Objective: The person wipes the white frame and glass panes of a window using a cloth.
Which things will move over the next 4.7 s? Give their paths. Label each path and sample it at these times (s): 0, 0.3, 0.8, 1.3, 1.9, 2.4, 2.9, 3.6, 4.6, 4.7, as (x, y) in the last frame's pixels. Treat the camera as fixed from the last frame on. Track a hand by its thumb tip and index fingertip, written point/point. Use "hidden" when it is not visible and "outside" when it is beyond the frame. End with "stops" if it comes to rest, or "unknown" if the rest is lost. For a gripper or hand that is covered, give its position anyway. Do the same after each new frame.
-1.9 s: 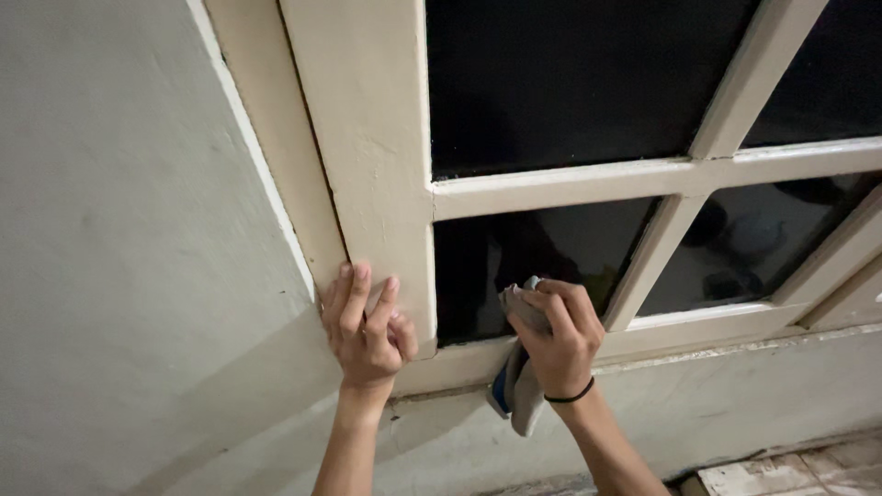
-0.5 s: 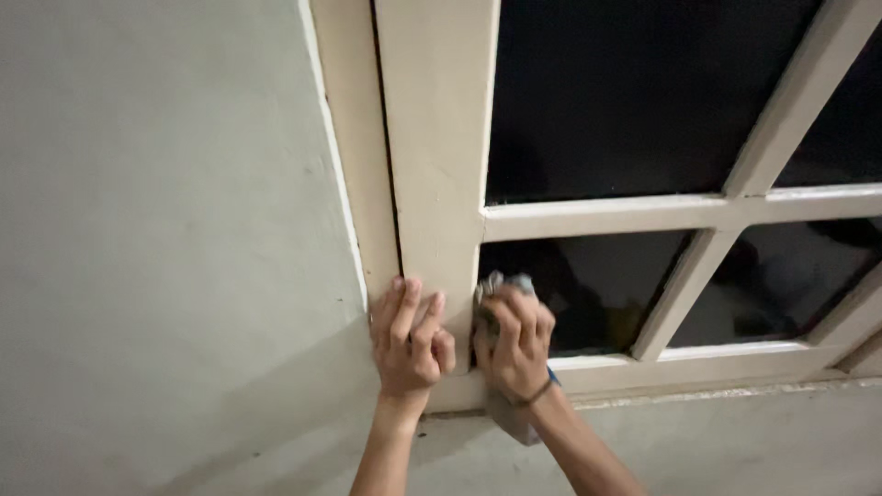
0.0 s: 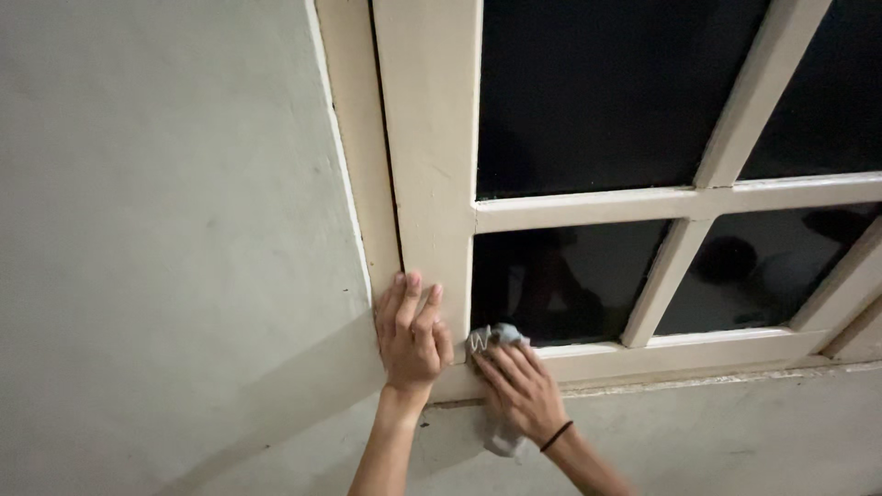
gray and blue cloth: (496, 344) (492, 257) (618, 248) (571, 323) (592, 259) (498, 309) (500, 322) (450, 342) (451, 199) (446, 208)
left hand: (430, 314)/(437, 286) (429, 313)/(432, 285) (427, 315)/(429, 287) (429, 319)/(426, 290) (424, 322)/(425, 293) (420, 321)/(415, 288) (458, 383)/(445, 363) (413, 339)/(405, 325) (492, 230)/(456, 196) (487, 232)/(451, 197)
right hand: (484, 386)/(480, 352) (481, 286)/(483, 252) (590, 275)/(633, 241) (520, 348)/(564, 319) (539, 292)/(565, 251) (472, 352)/(468, 313) (499, 355)/(491, 320) (500, 354)/(498, 344) (664, 334)/(663, 319) (705, 327)/(708, 314)

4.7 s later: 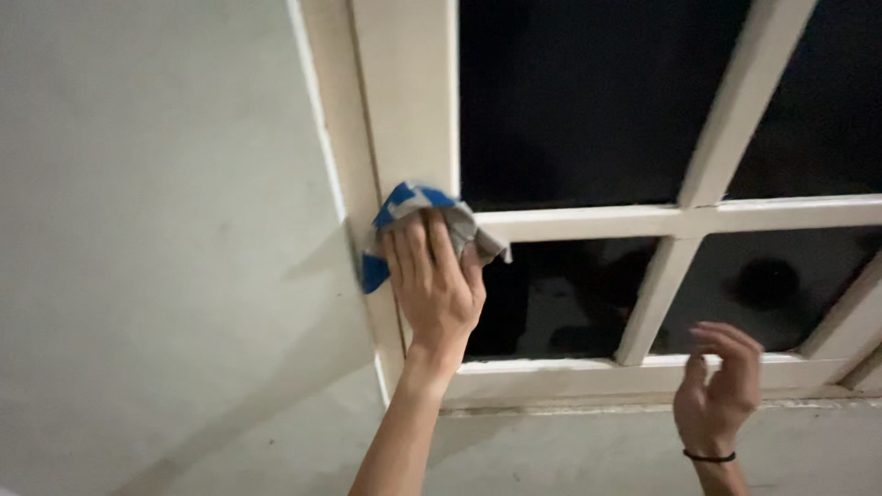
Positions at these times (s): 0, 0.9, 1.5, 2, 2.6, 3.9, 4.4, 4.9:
gray and blue cloth: (430, 218) (469, 207) (618, 181) (478, 161) (516, 156) (528, 164) (539, 166) (541, 155)
left hand: (471, 243)/(436, 207) (489, 242)/(501, 217) (649, 219)/(647, 178) (528, 183)/(491, 156) (560, 174)/(534, 142) (569, 173)/(544, 139) (571, 182)/(556, 146) (564, 169)/(552, 135)
right hand: (703, 346)/(706, 333) (595, 309)/(606, 282) (597, 303)/(608, 281) (594, 304)/(604, 280) (596, 301)/(600, 280) (603, 301)/(604, 282) stops

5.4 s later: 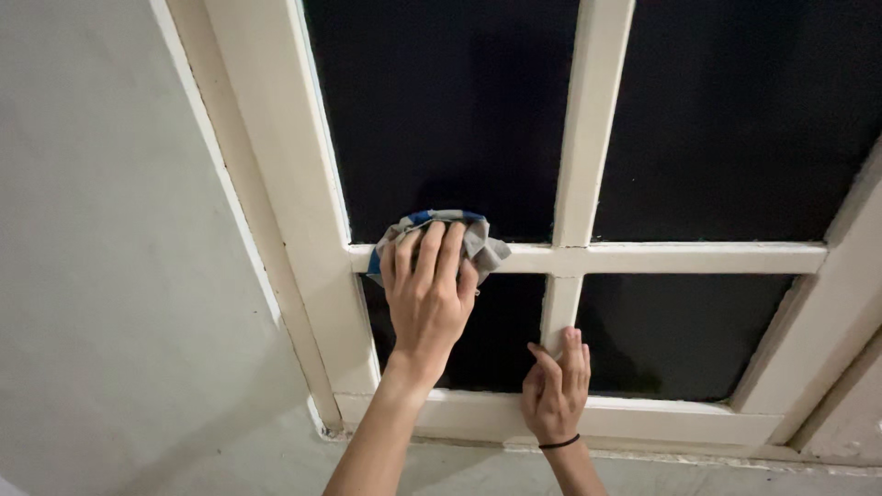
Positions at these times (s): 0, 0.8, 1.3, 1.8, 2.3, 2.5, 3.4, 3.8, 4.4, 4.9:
gray and blue cloth: (438, 234) (445, 220) (419, 228) (527, 219) (524, 128) (508, 220) (351, 401) (338, 355) (347, 384) (328, 315)
left hand: (465, 254)/(456, 223) (478, 246)/(450, 201) (445, 242)/(418, 210) (563, 262)/(548, 217) (561, 182)/(553, 124) (536, 263)/(539, 217) (381, 423)/(356, 399) (371, 369)/(345, 344) (374, 399)/(362, 377) (356, 341)/(342, 305)
right hand: (540, 363)/(537, 344) (539, 366)/(536, 346) (539, 365)/(534, 347) (537, 363)/(537, 345) (541, 368)/(537, 346) (546, 369)/(541, 348) (543, 376)/(537, 360) (548, 379)/(540, 366) (544, 381)/(536, 373) (536, 391)/(549, 366)

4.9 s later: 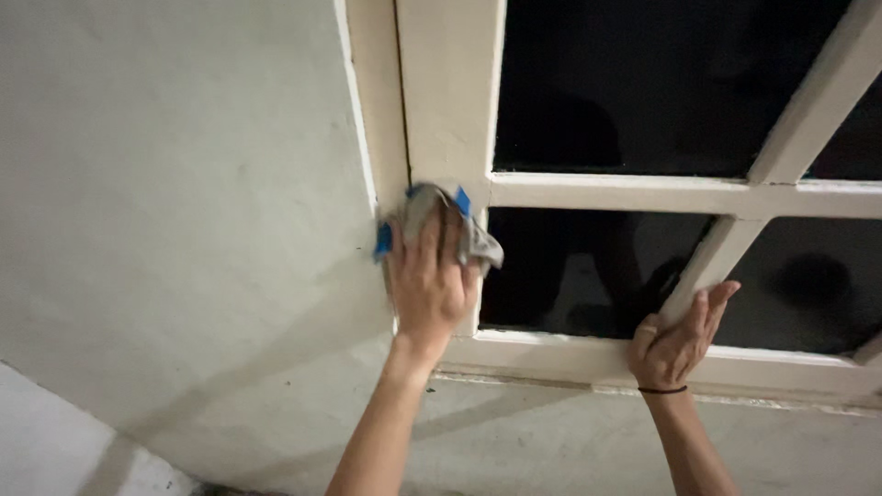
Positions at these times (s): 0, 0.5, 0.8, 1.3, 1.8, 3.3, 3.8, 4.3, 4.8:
gray and blue cloth: (438, 223) (430, 333) (511, 318) (577, 328) (480, 324) (508, 279) (562, 305) (683, 240) (529, 233)
left hand: (476, 254)/(453, 211) (460, 348)/(441, 324) (547, 349)/(535, 312) (576, 345)/(605, 333) (490, 350)/(500, 331) (450, 294)/(460, 265) (457, 297)/(463, 266) stops
right hand: (664, 310)/(694, 285) (662, 308)/(701, 276) (634, 335)/(670, 299) (596, 385)/(616, 351) (518, 371)/(520, 329) (492, 309)/(484, 288) (542, 321)/(541, 286) (645, 247)/(660, 234) (505, 244)/(501, 215)

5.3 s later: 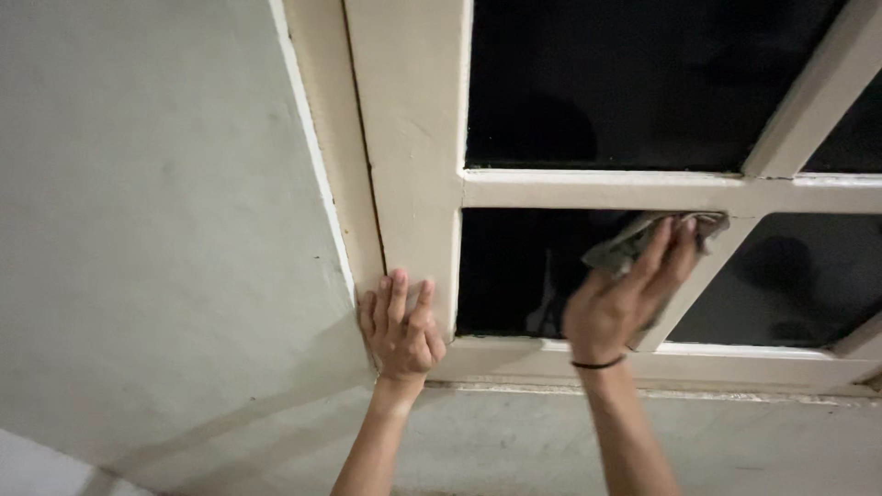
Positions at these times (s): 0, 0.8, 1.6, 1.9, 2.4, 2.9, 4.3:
gray and blue cloth: (648, 242) (511, 293) (578, 325) (609, 273) (607, 282) (499, 337) (651, 261)
right hand: (626, 250)/(670, 221) (502, 329)/(492, 297) (551, 357)/(566, 322) (560, 281)/(610, 260) (562, 303)/(603, 270) (502, 376)/(492, 350) (626, 283)/(658, 252)

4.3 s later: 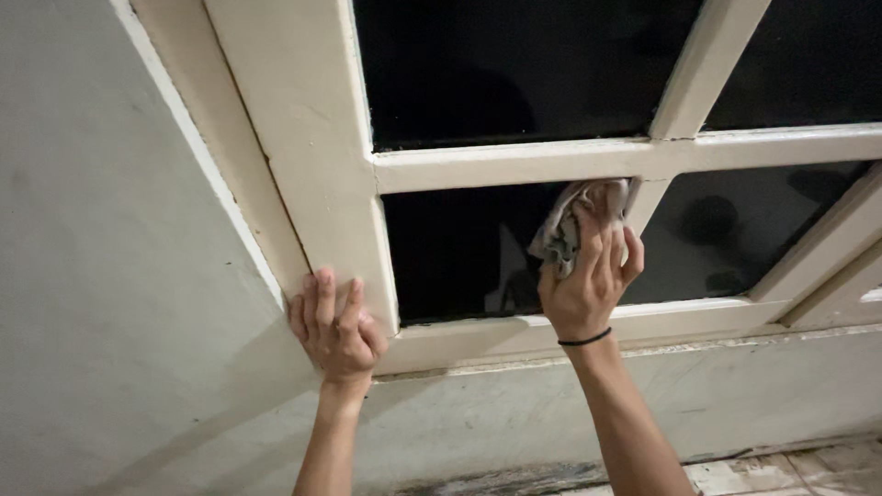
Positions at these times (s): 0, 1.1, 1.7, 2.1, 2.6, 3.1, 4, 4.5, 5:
gray and blue cloth: (573, 220) (444, 288) (465, 276) (460, 297) (441, 264) (421, 313) (532, 294) (550, 221) (522, 313)
right hand: (553, 246)/(578, 211) (457, 310)/(442, 289) (477, 302)/(466, 282) (454, 341)/(444, 299) (431, 306)/(426, 266) (438, 343)/(418, 320) (512, 325)/(540, 285) (532, 256)/(562, 205) (501, 341)/(525, 300)

